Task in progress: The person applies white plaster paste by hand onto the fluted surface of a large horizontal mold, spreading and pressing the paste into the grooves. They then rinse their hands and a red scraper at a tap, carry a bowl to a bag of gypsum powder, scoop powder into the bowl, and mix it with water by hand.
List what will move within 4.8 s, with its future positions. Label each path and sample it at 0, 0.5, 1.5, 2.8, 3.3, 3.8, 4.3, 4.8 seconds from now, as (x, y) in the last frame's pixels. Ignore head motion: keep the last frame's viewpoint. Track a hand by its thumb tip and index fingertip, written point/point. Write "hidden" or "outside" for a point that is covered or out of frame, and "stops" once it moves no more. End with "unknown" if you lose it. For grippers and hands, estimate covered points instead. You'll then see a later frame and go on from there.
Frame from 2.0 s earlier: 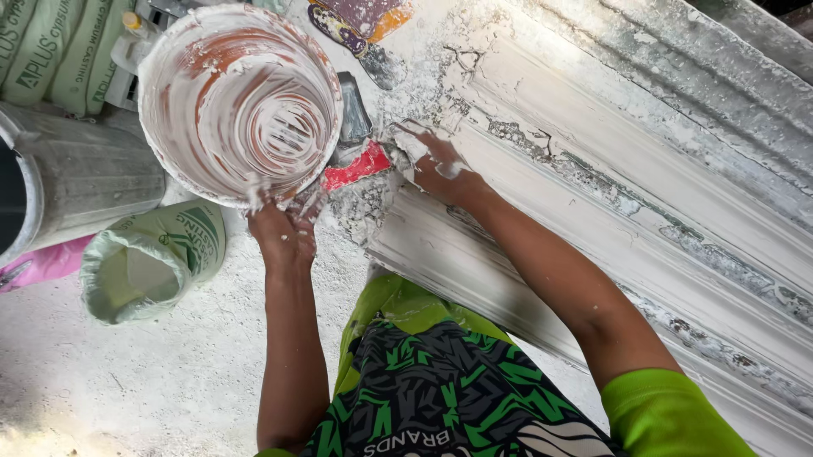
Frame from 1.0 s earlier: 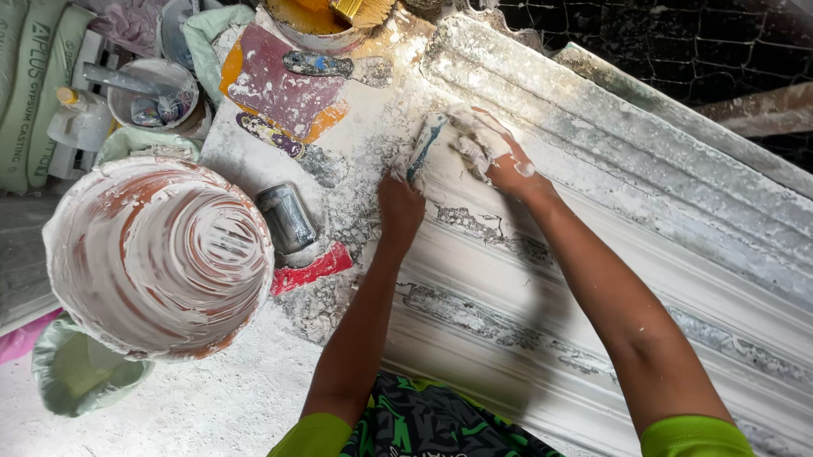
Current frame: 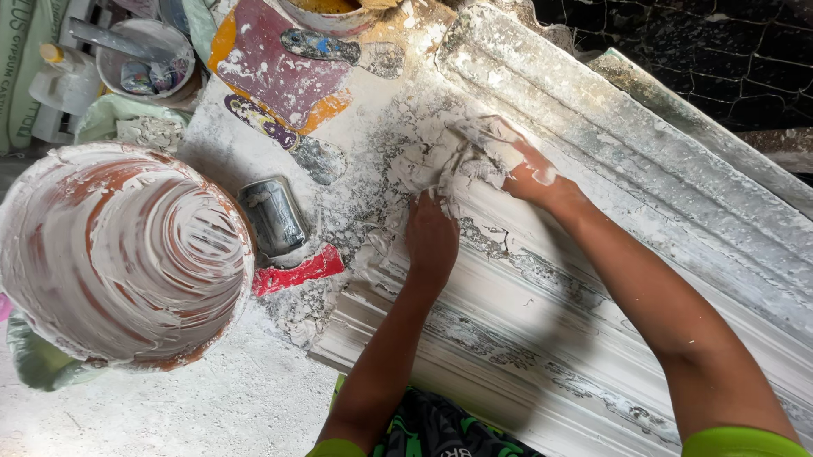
blue plaster-caked profile scraper: (451, 165) (428, 140) (396, 185) (363, 154) (446, 158) (465, 173) (472, 179) (556, 222)
left hand: (447, 210)/(424, 185) (426, 196)/(395, 168) (379, 229)/(354, 213) (367, 198)/(353, 186) (444, 195)/(427, 169) (448, 207)/(446, 194) (462, 220)/(458, 207) (543, 263)/(543, 251)
right hand: (475, 159)/(466, 118) (458, 126)/(449, 85) (425, 155)/(399, 161) (438, 200)/(431, 194) (467, 161)/(455, 122) (481, 171)/(471, 131) (490, 177)/(481, 138) (575, 224)/(569, 186)

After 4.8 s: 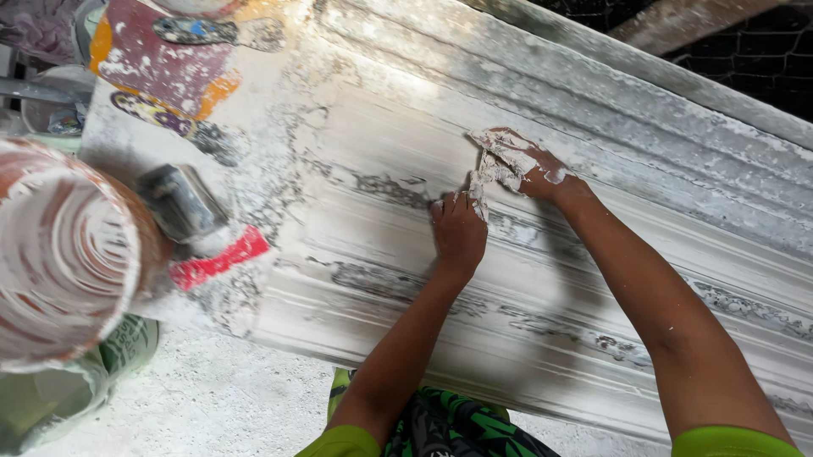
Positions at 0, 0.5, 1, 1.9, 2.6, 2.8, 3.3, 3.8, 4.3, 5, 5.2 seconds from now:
blue plaster-caked profile scraper: (479, 171) (615, 217) (767, 265) outside outside outside outside outside outside outside outside
left hand: (477, 213)/(474, 202) (604, 250)/(606, 240) (759, 291)/(756, 283) outside outside outside outside outside outside outside outside
right hand: (498, 169)/(483, 134) (629, 210)/(617, 179) (773, 261)/(767, 233) outside outside outside outside outside outside outside outside

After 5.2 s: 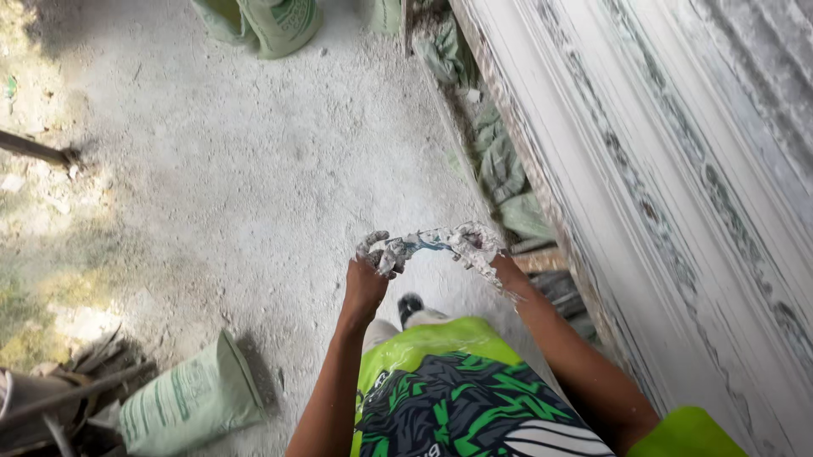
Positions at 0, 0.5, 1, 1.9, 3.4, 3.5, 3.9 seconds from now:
orange plaster-coated bucket: hidden outside outside outside (515, 328) (509, 376) outside
red plastic scraper: hidden outside outside outside (400, 372) (400, 431) outside
blue plaster-caked profile scraper: (424, 242) (425, 106) (425, 21) outside (374, 374) (372, 423) outside
left hand: (396, 251)/(391, 239) (401, 108)/(406, 103) (405, 9)/(411, 4) outside (497, 255)/(513, 260) (513, 320)/(521, 326) outside
right hand: (461, 247)/(453, 239) (456, 113)/(454, 111) (446, 27)/(444, 35) outside (387, 363)/(388, 375) (385, 412)/(385, 426) outside

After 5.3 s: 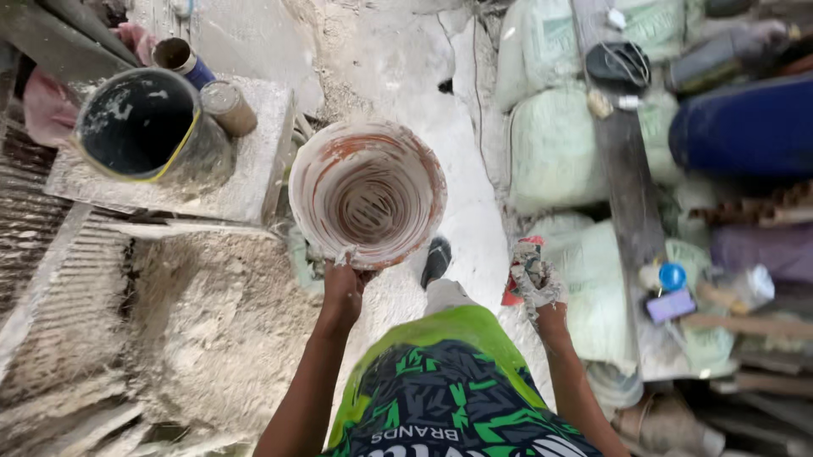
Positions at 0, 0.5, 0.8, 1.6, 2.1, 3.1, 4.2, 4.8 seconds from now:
orange plaster-coated bucket: (368, 194) (353, 20) outside outside outside outside (352, 43) (352, 43)
red plastic scraper: (521, 270) outside outside outside outside outside outside outside
blue plaster-caked profile scraper: (533, 273) outside outside outside outside outside (338, 3) outside
left hand: (348, 252)/(347, 236) (353, 72)/(358, 70) outside outside outside outside/(362, 3) (342, 30)/(335, 31) (277, 16)/(273, 13)
right hand: (517, 271)/(523, 266) (508, 17)/(514, 18) outside outside outside outside (296, 9)/(297, 23) (266, 1)/(269, 13)

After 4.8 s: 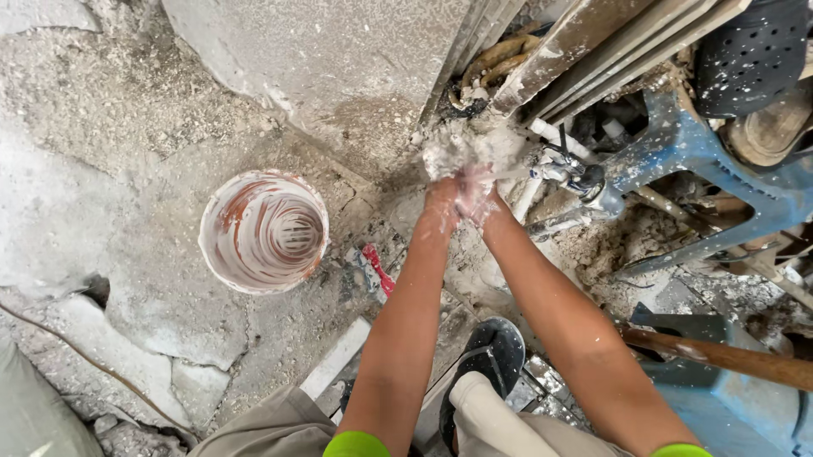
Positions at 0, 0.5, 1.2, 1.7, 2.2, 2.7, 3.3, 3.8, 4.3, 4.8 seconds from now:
left hand: (442, 162)/(456, 162) (462, 155)/(470, 155) (462, 201)/(466, 189) (469, 158)/(468, 163) (449, 138)/(447, 143) (484, 186)/(474, 161) (477, 144)/(482, 151) (490, 147)/(500, 152) (474, 182)/(459, 158) (529, 199)/(479, 175)
right hand: (449, 146)/(449, 151) (448, 180)/(443, 185) (446, 150)/(440, 156) (454, 163)/(445, 168) (443, 189)/(446, 184) (464, 138)/(462, 158) (449, 150)/(434, 159) (468, 176)/(478, 167) (446, 147)/(445, 160) (422, 139)/(431, 160)

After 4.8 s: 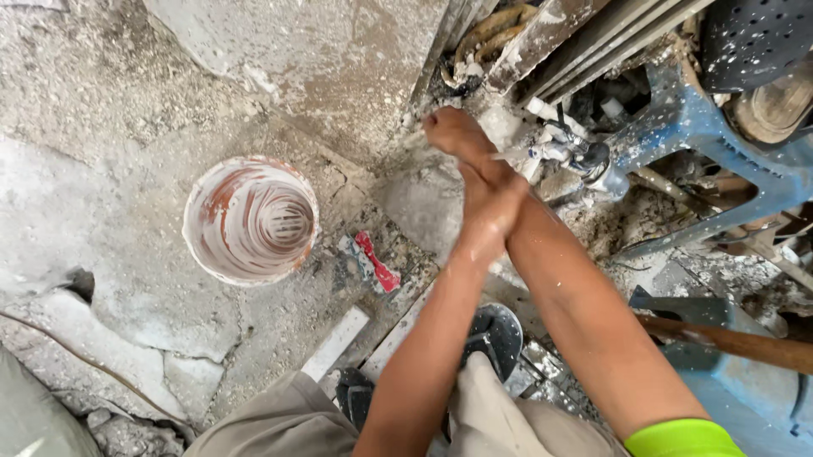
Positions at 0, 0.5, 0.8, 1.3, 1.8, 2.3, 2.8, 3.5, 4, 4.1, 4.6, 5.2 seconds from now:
red plastic scraper: (376, 261) (376, 261) (361, 244) (422, 213) (460, 177) (464, 169) (468, 169) (469, 158) (454, 151) (460, 155) (461, 170) (461, 195)
blue plaster-caked profile scraper: (361, 260) (361, 260) (348, 248) (415, 192) (424, 162) (436, 166) (448, 148) (426, 167) (419, 156) (413, 156) (411, 165) (401, 143)
left hand: (527, 180)/(474, 156) (416, 156)/(421, 165) (379, 233)/(354, 230) (420, 206)/(408, 176) (430, 175)/(407, 159) (451, 179)/(446, 166) (477, 173)/(468, 162) (431, 162)/(432, 176) (440, 168)/(437, 161) (430, 170)/(433, 161) (425, 173)/(423, 160) (422, 156)/(422, 152)
right hand: (415, 119)/(424, 142) (434, 184)/(418, 179) (435, 211)/(424, 201) (429, 200)/(429, 193) (444, 149)/(462, 140) (443, 120)/(429, 122) (489, 114)/(454, 131) (461, 141)/(446, 148) (461, 141)/(450, 118) (465, 140)/(456, 122) (466, 147)/(451, 173) (449, 175)/(453, 166)

